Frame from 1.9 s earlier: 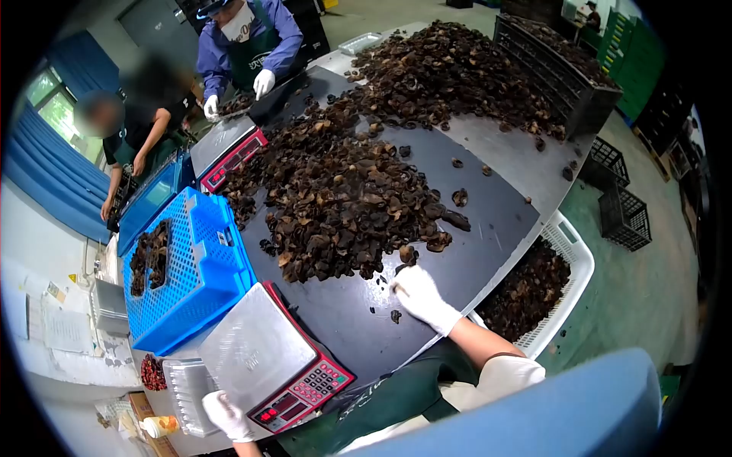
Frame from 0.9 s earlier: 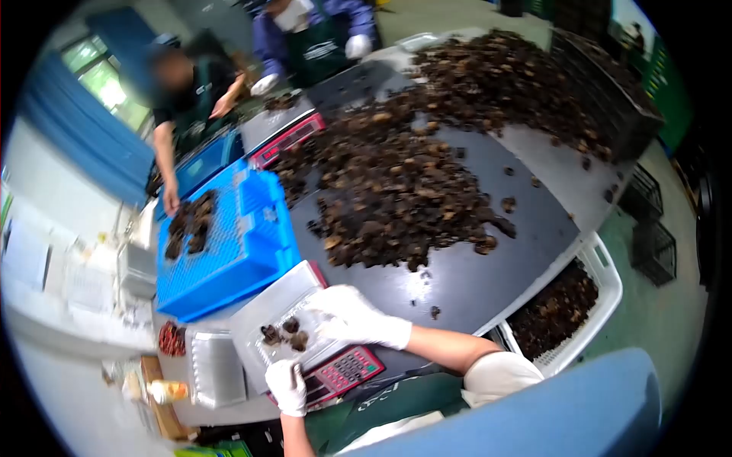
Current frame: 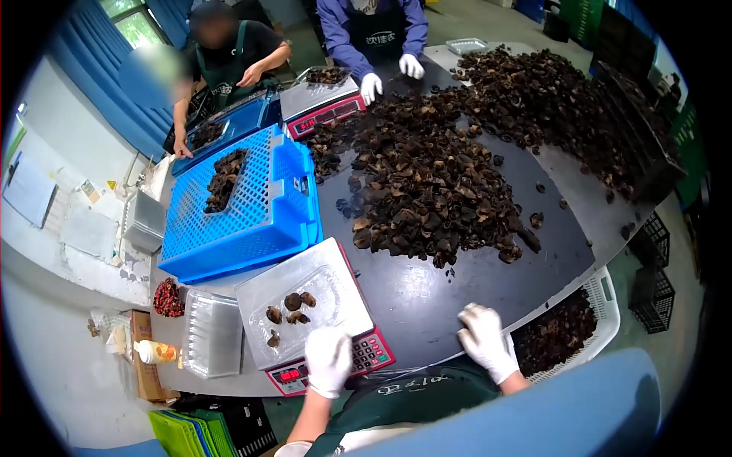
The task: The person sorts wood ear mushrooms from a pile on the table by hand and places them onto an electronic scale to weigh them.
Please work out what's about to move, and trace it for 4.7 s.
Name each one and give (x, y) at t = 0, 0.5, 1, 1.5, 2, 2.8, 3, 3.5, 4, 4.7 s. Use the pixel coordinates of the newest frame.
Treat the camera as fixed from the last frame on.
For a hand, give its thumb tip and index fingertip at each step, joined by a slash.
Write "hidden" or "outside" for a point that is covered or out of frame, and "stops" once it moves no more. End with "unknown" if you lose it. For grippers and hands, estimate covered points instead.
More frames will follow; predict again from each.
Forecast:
handful of dark wood ear mushrooms: hidden hidden hidden hidden (501, 251) (478, 284) (475, 292) stops
left hand: (346, 339)/(345, 335) (293, 303)/(285, 301) (503, 337)/(500, 306) (464, 268)/(462, 248) (459, 282)/(457, 258) (443, 322)/(442, 315) (441, 319)/(438, 310) (418, 309)/(416, 302) (445, 266)/(441, 252) (413, 300)/(415, 292)
right hand: (463, 334)/(464, 317) (539, 303)/(541, 305) (578, 257)/(578, 255) (499, 264)/(501, 236) (492, 279)/(491, 251) (475, 304)/(476, 297) (457, 267)/(451, 256) (440, 269)/(439, 263) (562, 286)/(564, 282) (454, 279)/(450, 280)

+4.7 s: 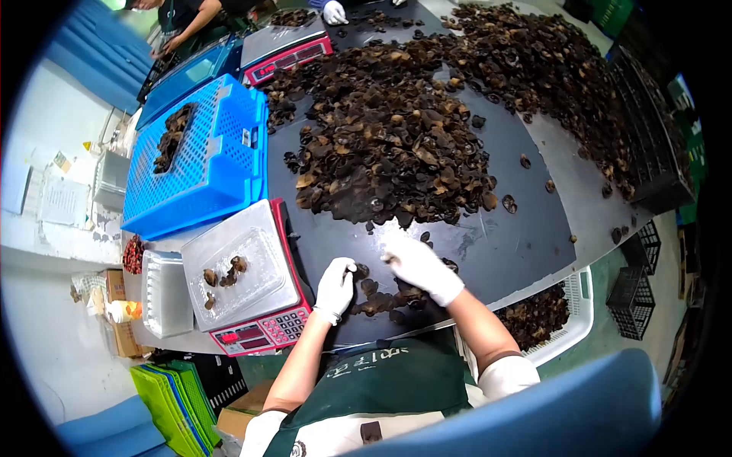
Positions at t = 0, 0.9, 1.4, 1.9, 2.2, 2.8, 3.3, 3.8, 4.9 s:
handful of dark wood ear mushrooms: (391, 298) (408, 290) (402, 288) (399, 285) (368, 278) (204, 287) (236, 285) stops
left hand: (350, 274)/(352, 266) (357, 270)/(360, 257) (387, 325)/(353, 275) (405, 314)/(403, 293) (361, 268)/(362, 262) (205, 291)/(191, 282) (226, 305)/(192, 278) (383, 321)/(386, 306) (369, 282)/(366, 270)
right hand: (394, 259)/(390, 259) (462, 300)/(461, 283) (454, 325)/(467, 271) (402, 301)/(386, 275) (412, 249)/(410, 246) (250, 257)/(251, 254) (341, 262)/(340, 242) (397, 276)/(399, 269) (493, 212)/(495, 207)

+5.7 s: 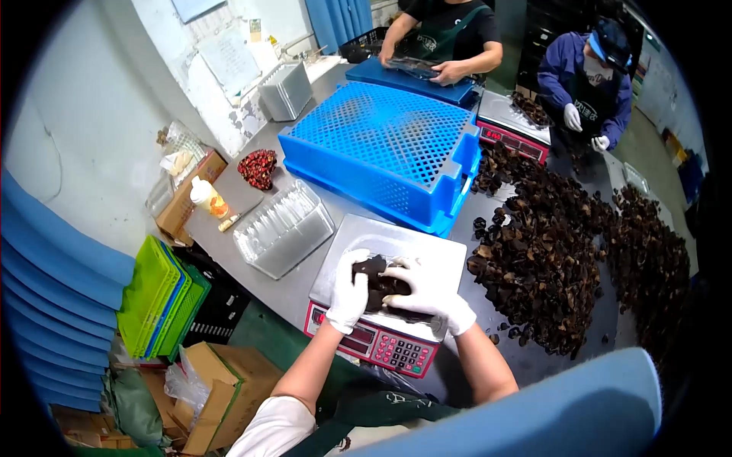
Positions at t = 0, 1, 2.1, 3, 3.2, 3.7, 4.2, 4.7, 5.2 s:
handful of dark wood ear mushrooms: (377, 281) (403, 289) (403, 289) (403, 289) (403, 289) (403, 289) (395, 287) (384, 285) (392, 284)
left hand: (362, 269)/(365, 255) (388, 290)/(386, 263) (506, 340)/(513, 328) (489, 389)/(491, 386) (481, 396)/(483, 393) (470, 386)/(476, 380) (387, 280)/(393, 268) (307, 276)/(305, 262) (367, 305)/(341, 255)
right hand: (387, 302)/(384, 272) (499, 418)/(503, 417) (532, 360)/(546, 340) (543, 378)/(544, 382) (517, 388)/(526, 383) (526, 344)/(529, 345) (403, 291)/(404, 280) (479, 288)/(475, 287) (446, 312)/(450, 294)

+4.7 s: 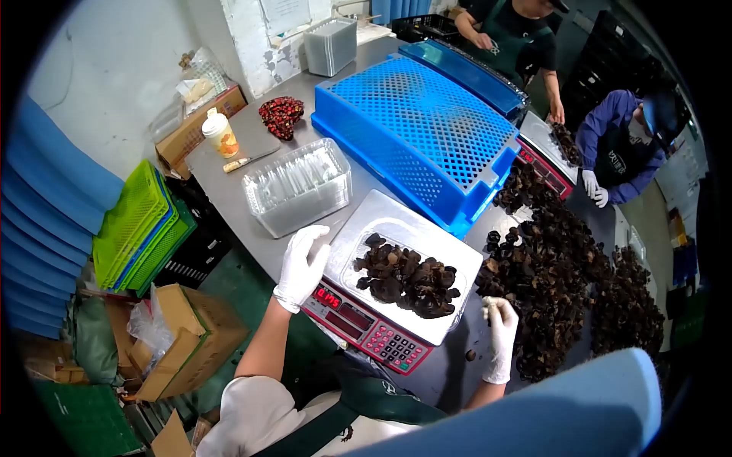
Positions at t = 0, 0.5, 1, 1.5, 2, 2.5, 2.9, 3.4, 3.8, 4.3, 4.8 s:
clear plastic tray: (406, 278) (408, 277) (406, 253) (396, 280) stops
handful of dark wood ear mushrooms: (405, 278) (409, 277) (405, 252) (395, 280) stops
left hand: (325, 248)/(325, 232) (381, 293)/(366, 234) (344, 254)/(345, 226) (339, 268)/(340, 242) (329, 267)/(327, 243) (329, 258)/(331, 236) (325, 261)/(327, 239) (331, 252)/(335, 232) (336, 252)/(341, 229) (338, 262)/(339, 238) (316, 265)/(315, 239)
right hand: (489, 303)/(484, 300) (452, 318)/(458, 300) (465, 276)/(466, 261) (436, 273)/(446, 273) (500, 312)/(496, 311) (482, 322)/(482, 325) (451, 273)/(454, 272) (553, 390)/(541, 390) (529, 323)/(545, 313) (521, 331)/(521, 318) (459, 302)/(461, 277)

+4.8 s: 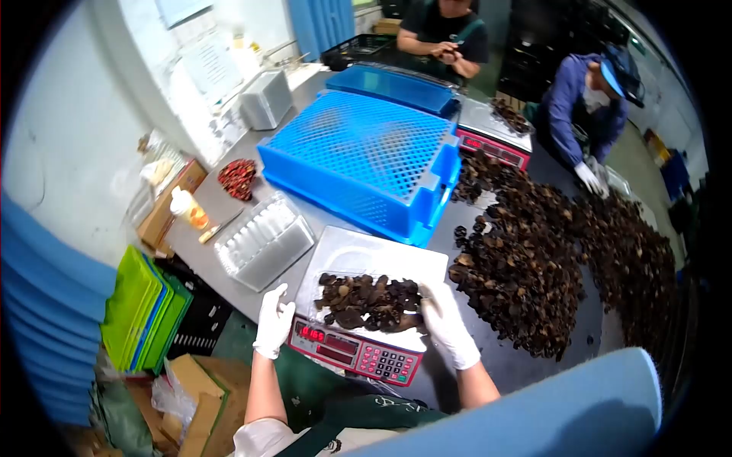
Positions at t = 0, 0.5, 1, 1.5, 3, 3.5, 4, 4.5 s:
clear plastic tray: (368, 302) (367, 301) (369, 220) (361, 111) stops
clear plastic tray: (264, 241) (264, 241) (264, 241) (264, 241) (262, 236) (276, 230) (318, 260) (380, 302)
handful of dark wood ear mushrooms: (368, 303) (367, 301) (368, 216) (360, 111) stops
left hand: (291, 306)/(284, 284) (312, 307)/(311, 296) (314, 239)/(313, 229) (334, 192)/(327, 175) (251, 232)/(250, 231) (269, 243)/(267, 225) (324, 287)/(327, 267) (355, 326)/(361, 310)
right hand: (427, 305)/(421, 282) (427, 324)/(425, 311) (423, 218)/(422, 208) (430, 246)/(421, 244) (461, 357)/(482, 339) (486, 387)/(496, 378) (546, 424)/(558, 435) (564, 411)/(575, 418)

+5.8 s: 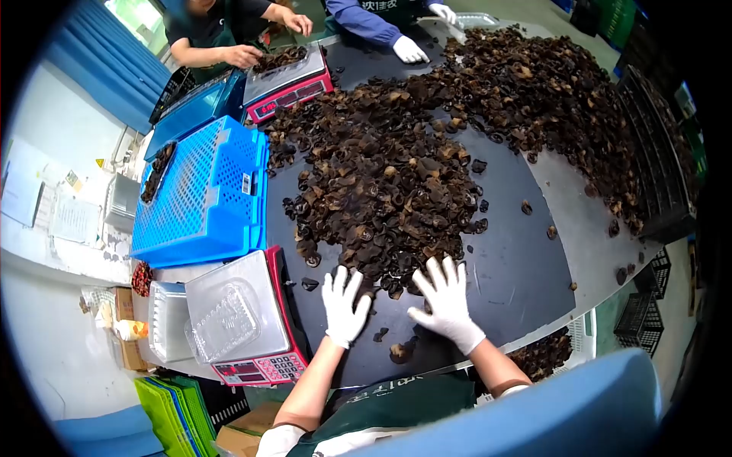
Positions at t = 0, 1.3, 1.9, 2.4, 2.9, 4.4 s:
handful of dark wood ear mushrooms: (395, 280) (397, 332) (416, 329) (420, 327) (419, 331) (377, 343)
left hand: (365, 298)/(359, 275) (379, 334)/(378, 320) (392, 354)/(391, 347) (435, 355)/(440, 343) (372, 321)/(364, 312) (352, 321)/(344, 300)
right hand: (413, 311)/(417, 275) (415, 342)/(415, 329) (481, 305)/(480, 295) (533, 303)/(532, 293) (442, 376)/(446, 361) (396, 369)/(390, 345)

